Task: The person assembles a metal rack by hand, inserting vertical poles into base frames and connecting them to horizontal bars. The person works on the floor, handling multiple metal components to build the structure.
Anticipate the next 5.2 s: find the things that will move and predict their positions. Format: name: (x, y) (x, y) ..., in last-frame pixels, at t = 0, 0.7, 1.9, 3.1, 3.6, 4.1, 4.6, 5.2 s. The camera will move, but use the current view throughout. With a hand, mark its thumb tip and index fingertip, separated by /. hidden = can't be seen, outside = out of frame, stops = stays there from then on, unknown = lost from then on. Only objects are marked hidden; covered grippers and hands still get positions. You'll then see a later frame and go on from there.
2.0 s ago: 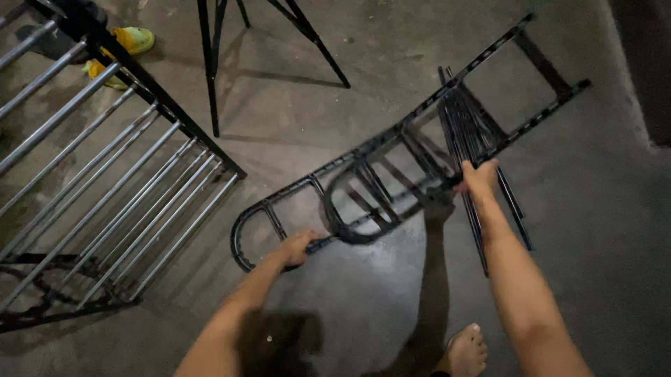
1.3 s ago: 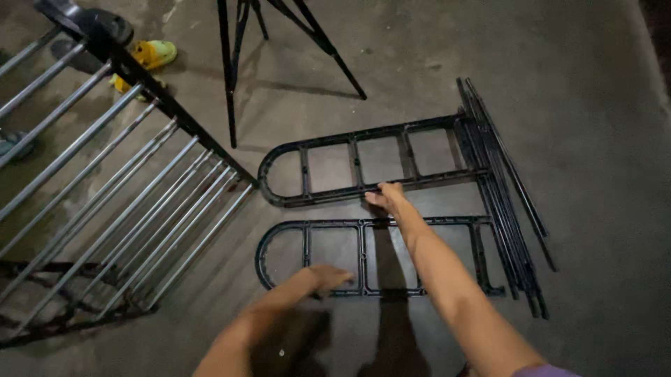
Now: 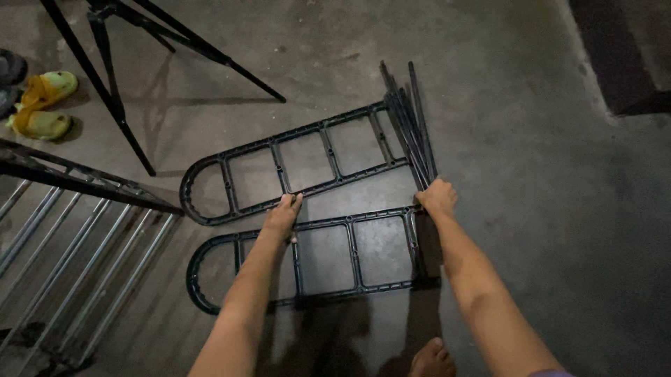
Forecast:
black arched plastic side frame: (313, 260) (313, 260) (333, 267) (350, 274) (294, 329) stops
bundle of black rods: (417, 152) (396, 144) (320, 204) (297, 232) stops
black rod: hidden hidden hidden (318, 173) (283, 177) (255, 188) (263, 189) (266, 189)
left hand: (288, 230)/(302, 194) (290, 232)/(282, 205) (229, 263)/(214, 256) (251, 278)/(255, 269) (243, 227)/(244, 210) (242, 198)/(261, 184) (237, 198)/(257, 207) (239, 196)/(263, 206)
right hand: (418, 194)/(439, 185) (417, 183)/(430, 166) (349, 199)/(340, 184) (269, 224)/(277, 218) (251, 230)/(263, 223) (268, 228)/(269, 225) (272, 231)/(274, 226) (271, 235)/(272, 229)

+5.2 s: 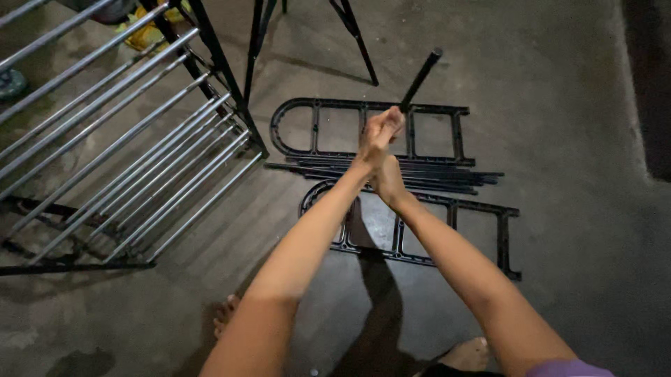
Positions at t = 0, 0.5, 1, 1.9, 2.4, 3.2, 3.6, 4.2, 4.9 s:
black arched plastic side frame: (409, 225) (409, 225) (409, 225) (409, 225) (409, 225) (392, 222) (365, 217) (362, 219) (372, 218)
black rod: (393, 123) (349, 129) (311, 122) (325, 120) (313, 130) (316, 103) (267, 93) (272, 113) (294, 100)
black rod: hidden hidden hidden hidden hidden hidden hidden (389, 152) (408, 88)
left hand: (395, 112)/(396, 131) (349, 117)/(355, 134) (338, 95)/(350, 105) (366, 33)/(359, 75) (342, 61)/(341, 98) (334, 174)/(335, 166) (296, 166)/(297, 160) (308, 185)/(297, 181) (321, 179)/(316, 169)
right hand: (368, 168)/(368, 164) (350, 160)/(355, 157) (326, 140)/(327, 137) (331, 134)/(330, 139) (330, 142)/(329, 145) (368, 181)/(366, 178) (370, 180)/(372, 175) (376, 152)/(373, 144) (387, 113)/(396, 110)

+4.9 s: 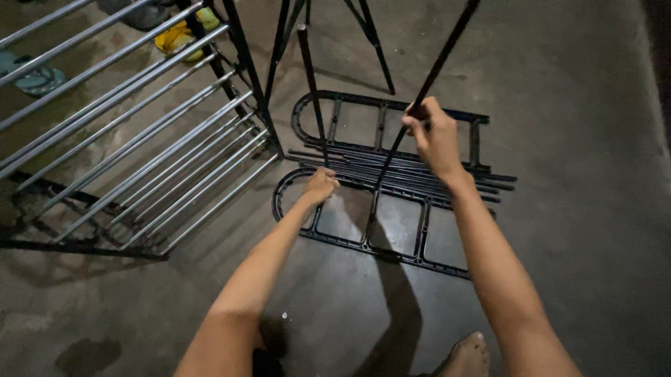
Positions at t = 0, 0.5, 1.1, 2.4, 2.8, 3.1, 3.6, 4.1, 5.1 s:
black rod: (425, 92) (420, 112) (422, 109) (430, 109) (439, 120) (432, 118) (422, 124) (418, 108) (423, 104)
left hand: (335, 183)/(330, 174) (379, 165)/(379, 145) (398, 156)/(396, 145) (394, 156)/(402, 140) (396, 161)/(407, 149) (390, 165)/(401, 154) (390, 164)/(403, 151) (390, 176)/(384, 158) (367, 230)/(370, 212)
right hand: (404, 116)/(413, 113) (401, 124)/(409, 122) (395, 132)/(415, 132) (400, 130)/(420, 133) (414, 108)/(415, 124) (416, 104)/(411, 133) (407, 109)/(404, 135) (400, 106)/(398, 129) (391, 142)/(386, 163)

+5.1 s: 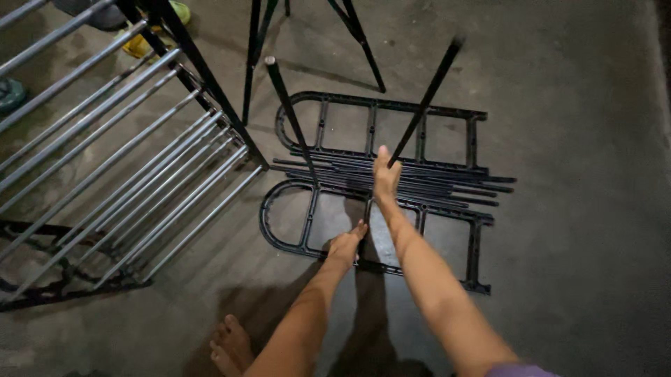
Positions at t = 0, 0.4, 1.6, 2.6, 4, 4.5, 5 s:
black arched plastic side frame: (375, 232) (376, 235) (356, 238) (361, 241) stops
black rod: (415, 118) (408, 147) (358, 140) stops
black rod: hidden hidden hidden (496, 119) (461, 154) (465, 158) (443, 162)
left hand: (361, 243)/(363, 222) (364, 230)/(357, 224) (361, 213)/(362, 192) (420, 191)/(420, 168) (426, 198)/(426, 186) (425, 196)/(426, 188) (411, 191)/(417, 187)
right hand: (383, 150)/(378, 172) (379, 159)/(375, 180) (392, 193)/(394, 179) (480, 130)/(480, 125) (460, 170)/(461, 168) (447, 172)/(452, 176) (443, 150)/(438, 176)

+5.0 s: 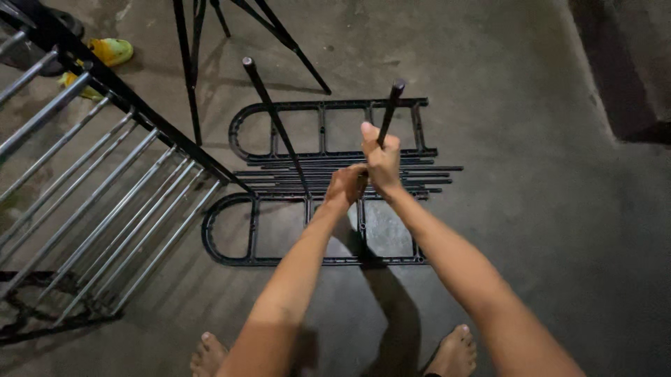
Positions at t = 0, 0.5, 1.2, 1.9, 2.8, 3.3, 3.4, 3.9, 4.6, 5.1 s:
black arched plastic side frame: (320, 229) (320, 229) (320, 229) (320, 229) (322, 226) (320, 221) (319, 222) (312, 216) stops
black rod: (381, 141) (415, 122) (385, 152) (415, 142) (382, 127) (382, 124) (377, 124) (354, 115) stops
black rod: hidden hidden hidden hidden hidden hidden hidden (362, 178) (532, 119) (463, 123)
left hand: (363, 175)/(368, 171) (376, 170)/(383, 161) (371, 179)/(375, 175) (371, 178)/(377, 171) (370, 179)/(366, 169) (368, 182)/(366, 169) (366, 182)/(364, 170) (353, 173)/(350, 167) (378, 193)/(364, 187) (397, 167)/(395, 153)
right hand: (368, 128)/(371, 153) (406, 110)/(405, 135) (373, 140)/(377, 162) (409, 125)/(405, 149) (380, 156)/(381, 151) (374, 191)/(377, 176) (373, 190)/(377, 175) (394, 179)/(395, 170) (411, 171)/(416, 169) (398, 176)/(403, 174)

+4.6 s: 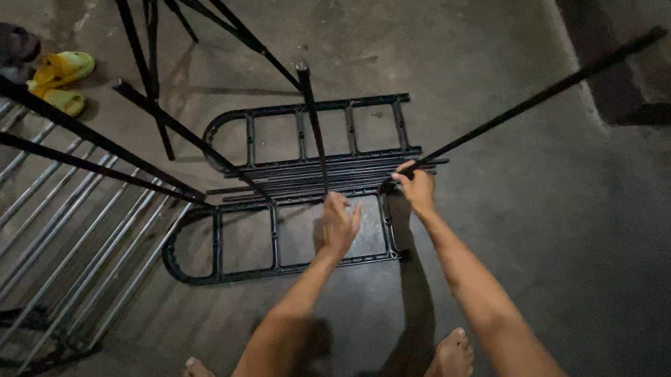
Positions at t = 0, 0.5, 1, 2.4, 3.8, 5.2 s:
black rod: (519, 109) (448, 116) (396, 137) (455, 140) (427, 131) (427, 131)
left hand: (360, 203)/(344, 199) (376, 177)/(373, 161) (403, 157)/(406, 142) (424, 161)/(431, 146) (349, 203)/(349, 185) (363, 207)/(360, 187)
right hand: (395, 174)/(400, 171) (382, 180)/(387, 177) (380, 184)/(380, 180) (384, 192)/(393, 169) (379, 174)/(373, 161) (401, 135)/(405, 124)

